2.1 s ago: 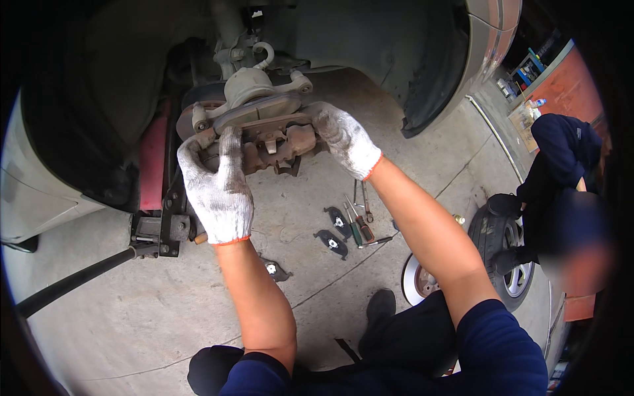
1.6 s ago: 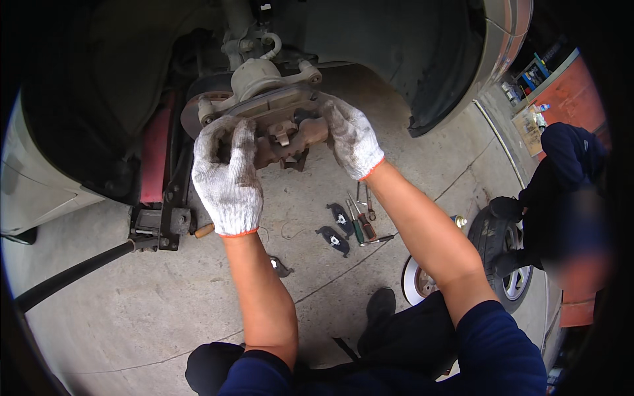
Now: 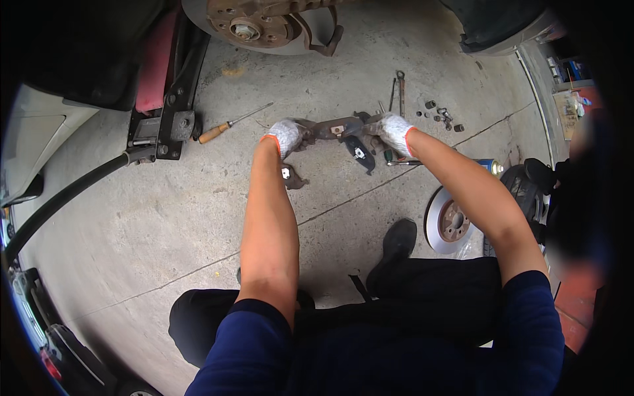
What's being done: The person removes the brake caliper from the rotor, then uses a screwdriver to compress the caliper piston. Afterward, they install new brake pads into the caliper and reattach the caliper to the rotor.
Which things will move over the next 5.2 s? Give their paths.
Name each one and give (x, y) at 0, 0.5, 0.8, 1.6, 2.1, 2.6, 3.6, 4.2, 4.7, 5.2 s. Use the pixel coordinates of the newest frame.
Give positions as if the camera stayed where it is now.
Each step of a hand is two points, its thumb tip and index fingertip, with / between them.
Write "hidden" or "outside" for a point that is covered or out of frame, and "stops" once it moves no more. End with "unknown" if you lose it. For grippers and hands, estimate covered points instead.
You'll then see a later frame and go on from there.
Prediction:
worn rusty brake pad: (336, 129) (325, 170) stops
new black brake pad with silver clip: (360, 153) (360, 153) (360, 153) (362, 147) (372, 95) outside outside outside outside outside
left hand: (309, 132)/(313, 137) (299, 160)/(296, 161) (296, 158)/(295, 159) (303, 131)/(305, 128) (340, 96)/(340, 94) (422, 1)/outside outside outside outside outside
right hand: (363, 127)/(365, 136) (383, 150)/(385, 149) (371, 169)/(381, 165) (365, 164)/(372, 168) (387, 105)/(388, 110) outside outside outside outside outside

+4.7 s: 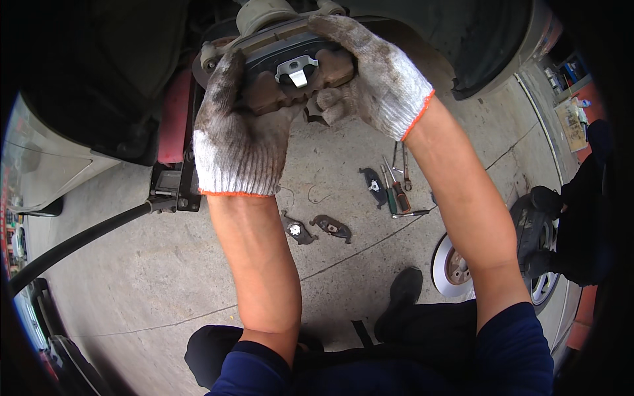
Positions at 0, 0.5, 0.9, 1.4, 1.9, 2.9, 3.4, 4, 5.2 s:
new black brake pad with silver clip: (290, 60) (292, 64) (293, 66) (292, 65) (292, 65) (292, 64) (291, 65) (295, 64) (317, 70)
left hand: (216, 61)/(245, 41) (226, 64)/(245, 50) (222, 68)/(243, 52) (216, 59)/(264, 56) (224, 62)/(261, 57) (228, 63)/(262, 55) (228, 59)/(273, 55) (205, 74)/(269, 59) (229, 75)/(245, 69)
right hand: (325, 28)/(303, 35) (326, 32)/(303, 36) (331, 32)/(308, 39) (310, 46)/(299, 47) (313, 43)/(299, 46) (311, 39)/(300, 50) (315, 39)/(294, 45) (334, 10)/(318, 54) (384, 19)/(317, 43)

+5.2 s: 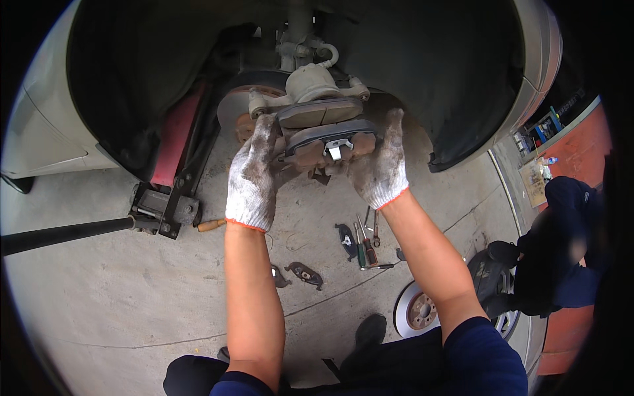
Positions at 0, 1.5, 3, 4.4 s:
new black brake pad with silver clip: (333, 138) (400, 125) (319, 163) (327, 168)
brake caliper: (320, 115) (377, 115) (326, 151) (340, 144)
left hand: (273, 127)/(274, 120) (363, 143)/(362, 133) (328, 166)/(343, 167) (332, 187)/(293, 154)
right hand: (397, 108)/(337, 113) (388, 91)/(355, 86) (314, 128)/(304, 128) (352, 109)/(339, 106)

